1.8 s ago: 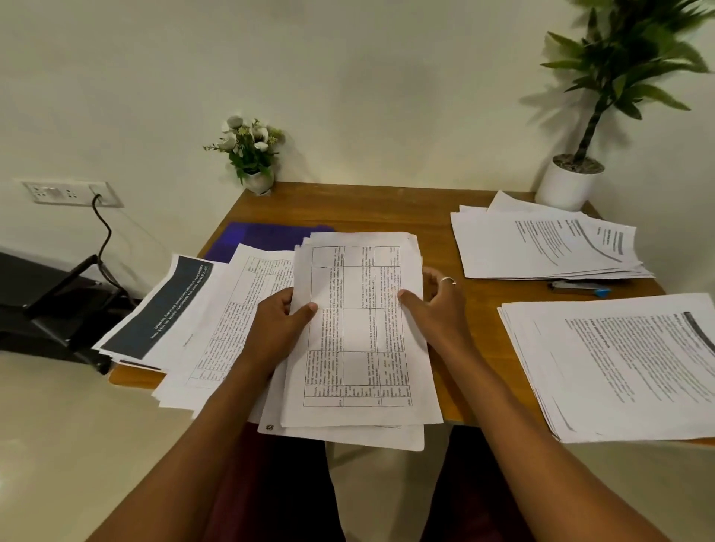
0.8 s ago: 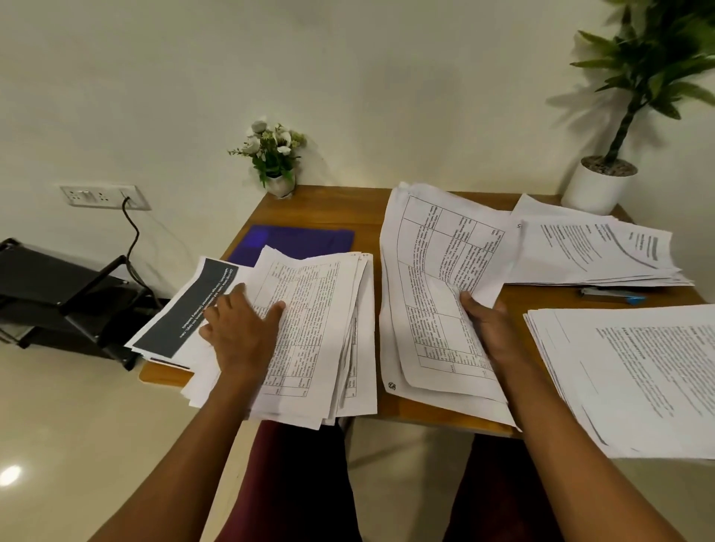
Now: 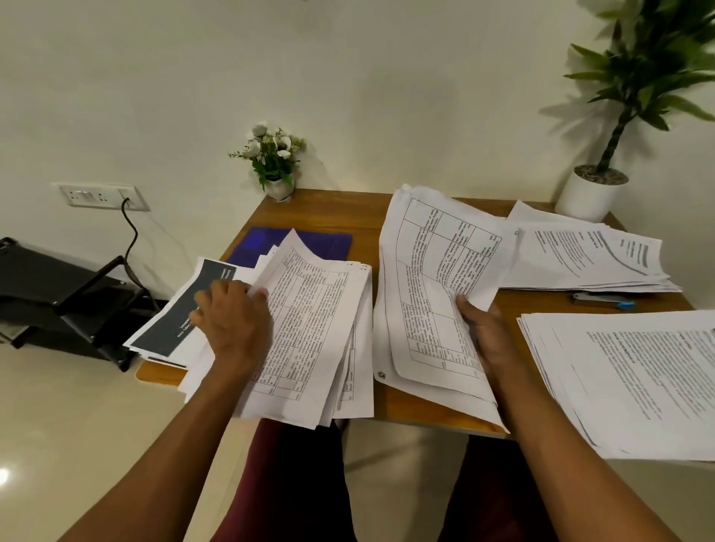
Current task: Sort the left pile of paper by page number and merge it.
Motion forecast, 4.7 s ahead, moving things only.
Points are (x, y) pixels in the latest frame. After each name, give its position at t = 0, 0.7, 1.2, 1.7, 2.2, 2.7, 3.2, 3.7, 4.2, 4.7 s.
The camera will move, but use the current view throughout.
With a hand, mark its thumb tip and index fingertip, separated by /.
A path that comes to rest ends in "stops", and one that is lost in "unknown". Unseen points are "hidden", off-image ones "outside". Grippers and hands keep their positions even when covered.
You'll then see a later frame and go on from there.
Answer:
stack of printed table pages: (438, 296) (409, 310) (410, 318) (435, 296) (434, 295) (436, 295) (435, 293) (429, 297) (403, 319) (467, 291)
printed sheet with a table: (297, 330) (338, 298) hidden hidden hidden hidden hidden hidden hidden hidden
printed sheet with a table: hidden (290, 317) (290, 317) (302, 337) (297, 335) (297, 329) (292, 325) (315, 298) hidden hidden
left hand: (257, 288)/(248, 297) (334, 270)/(343, 276) (368, 275)/(377, 289) (295, 306)/(252, 291) (279, 309)/(245, 281) (250, 285)/(254, 292) (245, 283)/(248, 278) (257, 247)/(261, 245) (346, 275)/(353, 276) (347, 312)/(315, 296)
right hand: (454, 300)/(450, 286) (444, 298)/(441, 286) (440, 310)/(437, 290) (448, 304)/(441, 289) (450, 303)/(444, 288) (451, 302)/(446, 285) (450, 301)/(445, 286) (449, 302)/(443, 284) (439, 311)/(437, 290) (461, 298)/(448, 290)

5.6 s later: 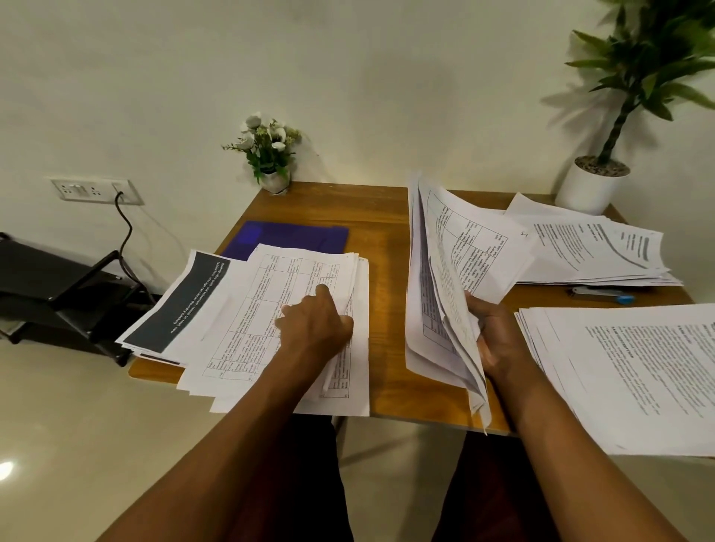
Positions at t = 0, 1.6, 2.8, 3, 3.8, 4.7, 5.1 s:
stack of printed table pages: (458, 288) (459, 286) (449, 302) (461, 293) (469, 285) (417, 312) (451, 296)
printed sheet with a table: (349, 363) (367, 311) (394, 364) (398, 372) (347, 313) hidden hidden
printed sheet with a table: (271, 316) (298, 291) (277, 303) stops
left hand: (351, 318)/(326, 305) (392, 241)/(388, 258) unknown
right hand: (456, 290)/(441, 278) (466, 290)/(458, 275) (485, 297)/(484, 278) (496, 295)/(495, 276) (492, 290)/(488, 276) (450, 294)/(448, 276) (479, 299)/(469, 279)

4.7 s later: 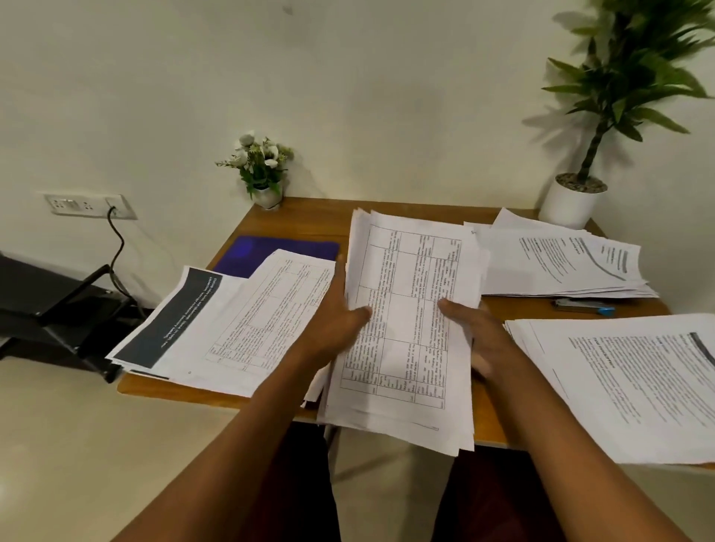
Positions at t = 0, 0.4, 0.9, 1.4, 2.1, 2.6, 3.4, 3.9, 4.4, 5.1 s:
stack of printed table pages: (404, 324) (438, 309) (444, 309) (447, 310) (446, 307) (447, 310) (447, 304) (416, 323) (435, 316) (524, 286)
printed sheet with a table: (268, 318) (268, 318) (268, 318) (272, 320) (290, 316) (293, 314) (309, 317) (309, 314) (309, 312) (323, 310)
left hand: (377, 303)/(353, 259) (344, 303)/(326, 295) (335, 323)/(330, 302) (353, 338)/(337, 300) (363, 310)/(347, 301) (356, 308)/(344, 299) (418, 332)/(401, 332) unknown
right hand: (437, 306)/(435, 289) (464, 311)/(456, 291) (464, 311)/(456, 293) (465, 311)/(456, 292) (466, 310)/(459, 291) (466, 310)/(460, 292) (464, 310)/(455, 295) (445, 311)/(438, 300) (465, 293)/(460, 289) (550, 278)/(537, 269)

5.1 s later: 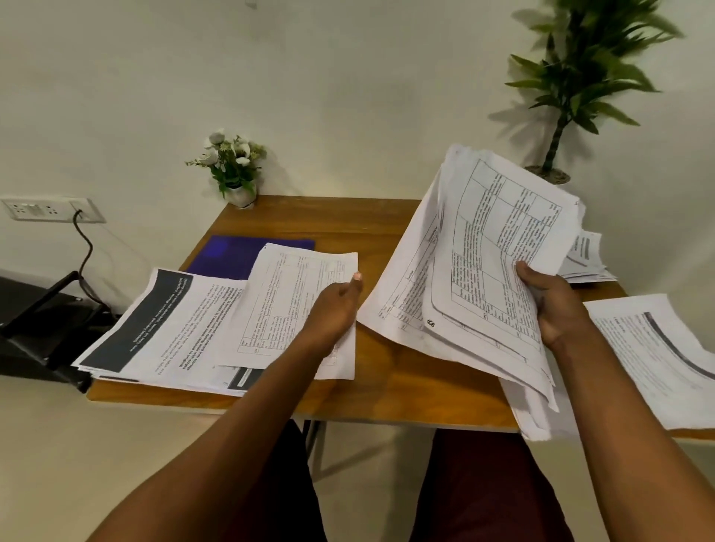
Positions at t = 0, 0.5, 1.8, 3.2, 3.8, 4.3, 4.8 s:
stack of printed table pages: (492, 274) (450, 299) (466, 288) (404, 313) (394, 319) (422, 309) (426, 310)
printed sheet with a table: (290, 304) (252, 275) stops
printed sheet with a table: (400, 291) (356, 342) (340, 299) hidden hidden hidden hidden
left hand: (363, 272)/(357, 281) (400, 280)/(393, 275) (307, 283)/(309, 268) (337, 275)/(354, 283) (326, 276)/(322, 290) (298, 292)/(281, 278) (301, 297)/(283, 283)
right hand: (515, 266)/(503, 257) (479, 284)/(469, 274) (481, 286)/(468, 276) (436, 294)/(432, 286) (427, 306)/(430, 291) (446, 301)/(434, 290) (441, 295)/(433, 289)

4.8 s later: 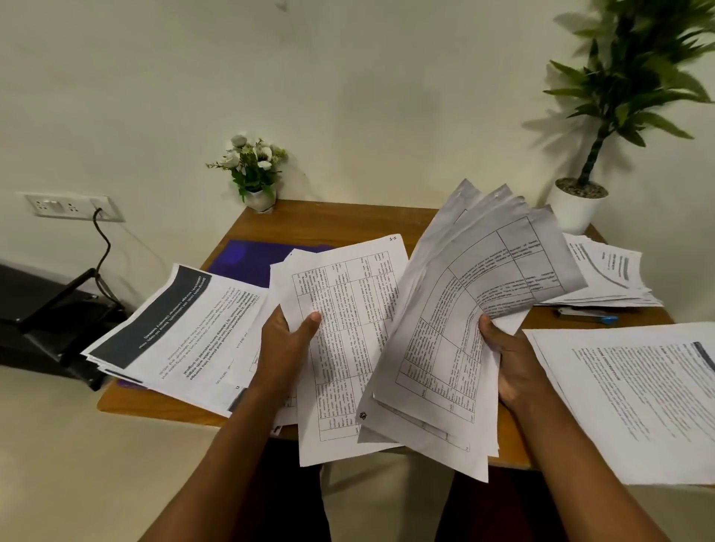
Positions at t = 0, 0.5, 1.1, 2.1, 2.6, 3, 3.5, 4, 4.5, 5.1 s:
stack of printed table pages: (456, 330) (428, 344) (412, 346) (436, 353) (413, 358) (406, 366) (424, 361) (416, 372) (407, 372) (409, 352)
left hand: (323, 310)/(304, 294) (325, 313)/(314, 280) (317, 313)/(317, 332) (310, 310)/(295, 298) (332, 315)/(339, 308) (320, 321)/(322, 329) (308, 316)/(306, 313) (313, 316)/(306, 298) (328, 318)/(337, 315) (322, 315)/(327, 323)
right hand: (474, 315)/(462, 306) (451, 324)/(458, 307) (462, 322)/(458, 311) (483, 310)/(477, 307) (456, 324)/(457, 317) (447, 324)/(451, 309) (484, 318)/(480, 306) (461, 318)/(463, 306) (449, 326)/(452, 322) (471, 318)/(469, 311)

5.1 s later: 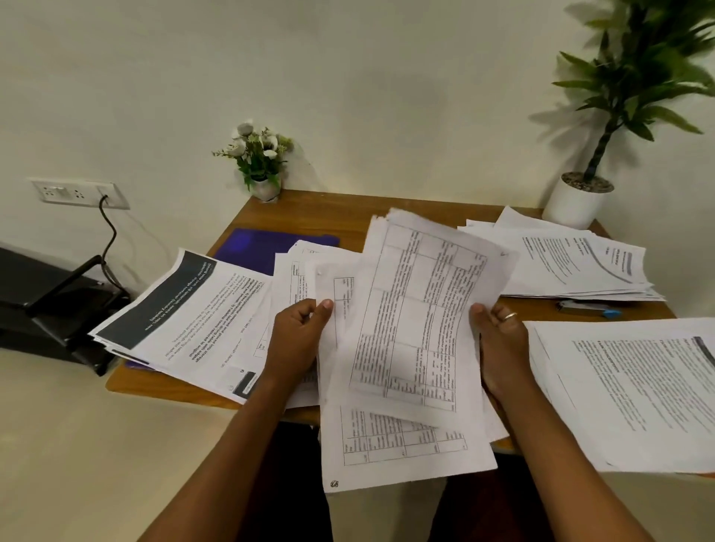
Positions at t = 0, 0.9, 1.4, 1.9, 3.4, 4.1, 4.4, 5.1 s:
stack of printed table pages: (411, 341) (411, 357) (399, 360) (418, 344) (459, 314) (418, 360) (461, 347) (448, 345)
printed sheet with a table: (294, 282) (294, 282) (294, 282) (294, 282) (338, 324) (329, 315) (331, 303) (329, 305)
left hand: (326, 303)/(330, 310) (322, 299)/(316, 294) (347, 310)/(316, 270) (374, 268)/(374, 261) (316, 307)/(267, 286) (302, 299)/(286, 303) (290, 297)/(287, 297) (293, 293)/(289, 296)
right hand: (474, 308)/(472, 302) (450, 317)/(459, 304) (438, 320)/(447, 315) (467, 316)/(462, 296) (474, 319)/(466, 299) (449, 327)/(451, 311) (478, 330)/(466, 308) (471, 325)/(457, 302)

